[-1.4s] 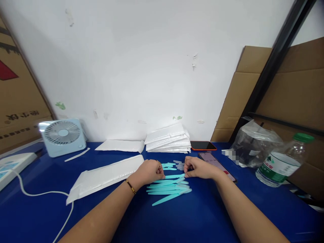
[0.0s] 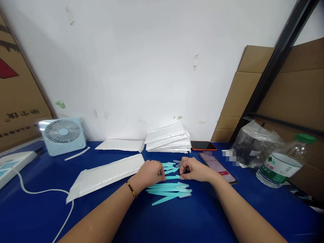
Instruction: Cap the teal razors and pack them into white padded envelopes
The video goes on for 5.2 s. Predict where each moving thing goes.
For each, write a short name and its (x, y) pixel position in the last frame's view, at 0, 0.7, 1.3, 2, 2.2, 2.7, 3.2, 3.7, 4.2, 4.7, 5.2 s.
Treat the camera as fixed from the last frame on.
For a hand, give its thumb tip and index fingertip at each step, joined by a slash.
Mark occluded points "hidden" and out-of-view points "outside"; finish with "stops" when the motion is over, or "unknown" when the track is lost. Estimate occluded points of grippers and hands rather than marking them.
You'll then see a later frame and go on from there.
teal razor: (166, 199) (166, 199) (166, 199) (166, 199) (166, 199) (166, 199) (166, 199) (172, 193) (171, 179) (176, 197) (173, 198)
left hand: (165, 179)/(163, 178) (166, 184)/(164, 184) (170, 191)/(166, 189) (170, 193)/(166, 192) (170, 191)/(166, 190) (166, 178)/(162, 174) (166, 181)/(164, 183) (173, 197)/(168, 189) (173, 184)/(164, 157) (184, 210)/(175, 175) (163, 169)/(165, 166)
right hand: (181, 179)/(183, 176) (184, 186)/(185, 184) (180, 189)/(181, 185) (184, 189)/(183, 186) (183, 191)/(183, 186) (185, 168)/(186, 167) (183, 185)/(185, 183) (185, 189)/(185, 182) (182, 175)/(178, 153) (183, 162)/(178, 154) (181, 164)/(179, 164)

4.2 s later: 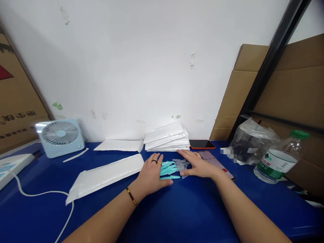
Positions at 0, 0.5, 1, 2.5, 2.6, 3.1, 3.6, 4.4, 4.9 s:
teal razor: (170, 178) (174, 196) (171, 194) stops
teal razor: hidden hidden hidden (166, 172) (167, 171) (166, 169) (168, 165) stops
teal razor: hidden hidden hidden hidden hidden hidden (170, 178) (168, 170) (170, 168)
clear plastic razor cap: hidden hidden hidden (173, 159) (173, 159) (173, 159) (173, 159) (174, 170) hidden
left hand: (173, 182)/(163, 156) (183, 208)/(174, 174) (162, 168)/(165, 165) (159, 172)/(158, 173) (159, 172)/(157, 173) (157, 169)/(156, 171) (165, 176)/(163, 173) (163, 172)/(161, 172) (165, 178)/(163, 176)
right hand: (181, 173)/(177, 152) (182, 160)/(177, 153) (180, 162)/(178, 163) (180, 168)/(179, 169) (181, 165)/(181, 168) (178, 166)/(178, 168) (175, 158)/(172, 159) (173, 172)/(175, 169) (189, 174)/(188, 173)

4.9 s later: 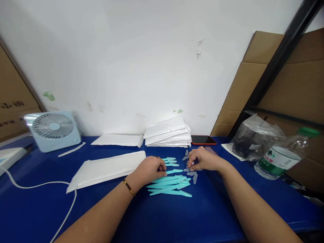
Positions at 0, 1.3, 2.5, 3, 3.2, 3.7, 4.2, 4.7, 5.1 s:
teal razor: hidden (175, 173) (172, 167) (174, 170) (174, 170) hidden hidden hidden hidden
teal razor: hidden hidden (171, 178) (174, 177) (174, 177) (171, 172) (174, 168) (174, 168) hidden
teal razor: hidden hidden hidden hidden hidden (170, 186) (177, 183) (174, 175) (173, 169)
clear plastic razor cap: hidden (188, 171) (177, 167) hidden hidden hidden hidden hidden hidden
clear plastic razor cap: (195, 178) (195, 178) (195, 178) (193, 177) (187, 173) (181, 169) hidden hidden hidden
clear plastic razor cap: hidden hidden hidden hidden hidden hidden (198, 169) (184, 175) hidden
left hand: (166, 174)/(165, 172) (170, 177)/(168, 172) (166, 167)/(165, 169) (170, 184)/(169, 184) (169, 182)/(169, 179) (164, 173)/(165, 173) (172, 186)/(171, 183) (168, 176)/(167, 177) (169, 172)/(168, 170)
right hand: (190, 170)/(190, 169) (191, 173)/(191, 171) (179, 167)/(180, 168) (197, 180)/(193, 177) (191, 174)/(187, 173) (182, 170)/(179, 167) (200, 167)/(199, 165) (184, 177)/(184, 177) (194, 160)/(192, 160)

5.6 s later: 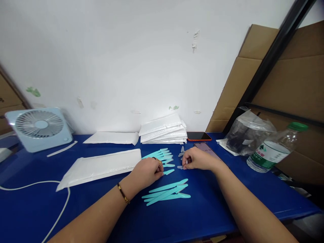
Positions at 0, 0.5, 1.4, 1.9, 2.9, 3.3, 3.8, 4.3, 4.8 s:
teal razor: (168, 173) (168, 173) (169, 166) (169, 166) hidden hidden hidden hidden hidden
teal razor: (169, 186) (169, 186) (173, 180) (170, 173) (172, 170) (172, 170) (172, 170) hidden hidden
teal razor: hidden hidden (166, 193) (166, 193) (172, 177) (171, 175) (172, 170) stops
teal razor: hidden hidden hidden hidden (171, 181) (165, 192) (165, 192) (171, 175) (171, 177)
clear plastic razor cap: hidden hidden (184, 162) (180, 172) hidden hidden hidden hidden hidden
clear plastic razor cap: hidden hidden hidden hidden hidden (186, 153) (185, 153) (186, 168) (183, 173)
left hand: (162, 174)/(162, 175) (163, 175)/(161, 175) (167, 181)/(166, 182) (163, 174)/(161, 175) (165, 180)/(163, 182) (165, 180)/(164, 178) (166, 177)/(165, 172) (164, 175)/(162, 177) (165, 179)/(163, 178)
right hand: (186, 169)/(185, 168) (184, 170)/(183, 169) (186, 164)/(185, 163) (180, 174)/(179, 172) (188, 168)/(186, 166) (189, 175)/(187, 172) (184, 156)/(182, 156) (191, 170)/(190, 169) (187, 173)/(185, 172)

